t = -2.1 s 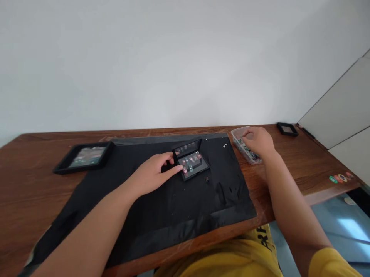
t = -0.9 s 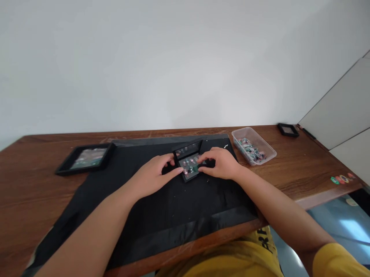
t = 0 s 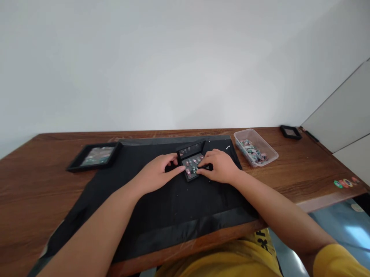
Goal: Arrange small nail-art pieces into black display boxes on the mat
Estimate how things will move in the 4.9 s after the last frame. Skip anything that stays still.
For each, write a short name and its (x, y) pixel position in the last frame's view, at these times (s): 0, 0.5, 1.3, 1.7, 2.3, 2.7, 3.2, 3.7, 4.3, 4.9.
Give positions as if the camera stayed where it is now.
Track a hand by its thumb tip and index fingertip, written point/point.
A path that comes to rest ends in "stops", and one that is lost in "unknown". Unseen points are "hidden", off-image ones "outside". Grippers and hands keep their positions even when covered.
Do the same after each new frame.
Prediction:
left hand: (184, 166)/(179, 163) (185, 166)/(180, 162) (186, 168)/(179, 164) (186, 171)/(178, 165) (185, 167)/(176, 167) (183, 160)/(181, 164) (184, 156)/(182, 158) (185, 159)/(186, 160) (181, 157)/(178, 159) (179, 159)/(175, 150)
right hand: (196, 171)/(198, 168) (200, 160)/(201, 164) (202, 166)/(194, 168) (203, 168)/(196, 162) (248, 148)/(247, 142) (248, 145)/(245, 144) (227, 145)/(225, 141) (206, 166)/(200, 163) (234, 144)/(230, 137) (224, 152)/(221, 154)

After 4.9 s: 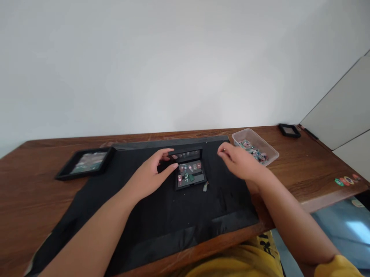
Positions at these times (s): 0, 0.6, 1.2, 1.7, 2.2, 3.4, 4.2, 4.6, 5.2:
left hand: (175, 162)/(171, 152) (178, 165)/(176, 155) (179, 165)/(178, 157) (178, 166)/(179, 159) (180, 164)/(180, 159) (179, 164)/(178, 157) (174, 163)/(174, 155) (175, 166)/(173, 157) (169, 189)/(158, 185)
right hand: (221, 153)/(219, 155) (191, 181)/(190, 176) (194, 176)/(190, 175) (193, 175)/(193, 172) (197, 175)/(189, 178) (184, 175)/(188, 174) (190, 167)/(194, 171) (194, 167)/(196, 171) (195, 169)/(199, 170)

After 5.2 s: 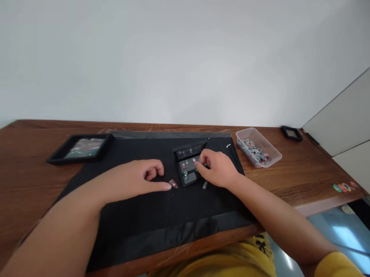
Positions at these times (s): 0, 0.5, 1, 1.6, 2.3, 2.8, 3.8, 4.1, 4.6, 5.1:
pink jeweled nail tip: (173, 184) (176, 183) (175, 172) (183, 176) (186, 171) (186, 169) (186, 165) (190, 164) stops
left hand: (168, 183)/(158, 178) (176, 185)/(169, 184) (179, 169)/(170, 178) (186, 172)/(178, 181) (187, 169)/(182, 176) (181, 179)/(175, 177) (179, 165)/(178, 170) (182, 163)/(184, 167) (183, 161)/(185, 166) (184, 161)/(185, 170)
right hand: (196, 165)/(201, 166) (185, 177)/(184, 174) (189, 171)/(194, 171) (206, 157)/(199, 157) (205, 159)/(198, 155) (205, 164)/(198, 161) (200, 167)/(194, 163) (189, 172)/(185, 166) (193, 169)/(187, 170) (192, 170)/(186, 171)

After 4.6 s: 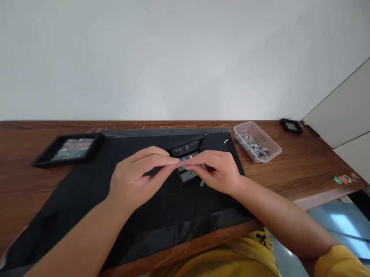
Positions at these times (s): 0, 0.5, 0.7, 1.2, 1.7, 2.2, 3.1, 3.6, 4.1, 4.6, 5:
pink jeweled nail tip: (181, 162) (182, 163) (182, 164) (181, 165) (180, 167) (182, 170) (182, 171) (183, 170) (182, 171) hidden hidden
left hand: (176, 159)/(178, 164) (178, 159)/(179, 168) (170, 166)/(171, 174) (187, 173)/(184, 172) (183, 171)/(181, 169) (184, 175)/(182, 170) (183, 178)/(180, 171) (184, 177)/(181, 169) (183, 175)/(178, 170) (183, 172)/(179, 171) (192, 171)/(195, 165)
right hand: (187, 167)/(181, 168) (186, 168)/(180, 169) (186, 166)/(182, 169) (185, 168)/(176, 172) (185, 167)/(181, 169) (191, 159)/(193, 158) (198, 153)/(197, 154) (197, 156)/(195, 158) (196, 158)/(194, 161) (198, 151)/(196, 152) (200, 159)/(197, 158)

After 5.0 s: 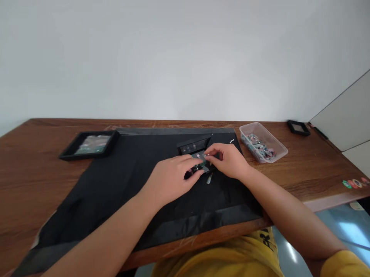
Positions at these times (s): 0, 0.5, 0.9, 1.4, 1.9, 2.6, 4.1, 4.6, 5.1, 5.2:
left hand: (199, 168)/(201, 163) (199, 167)/(202, 166) (202, 171)/(201, 170) (190, 166)/(189, 167) (190, 166)/(189, 165) (189, 167)/(190, 163) (185, 163)/(184, 162) (186, 165)/(186, 162) stops
right hand: (206, 158)/(204, 157) (207, 161)/(203, 158) (209, 160)/(209, 159) (210, 165)/(201, 156) (206, 164)/(198, 158) (201, 167)/(195, 165) (212, 159)/(209, 158) (208, 164)/(203, 160) (210, 156)/(206, 149) (210, 158)/(204, 150)

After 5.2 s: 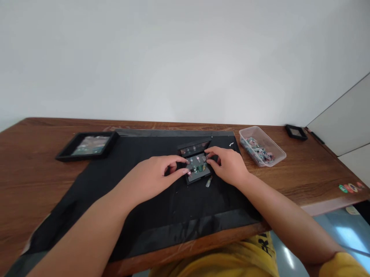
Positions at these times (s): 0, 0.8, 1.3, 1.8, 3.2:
gray-green nail tip: (209, 182) (209, 182) (209, 182) (208, 183) (212, 196)
right hand: (210, 161)/(203, 152) (210, 160)/(205, 152) (207, 160)/(203, 153) (207, 177)/(206, 174) (215, 200)/(211, 200)

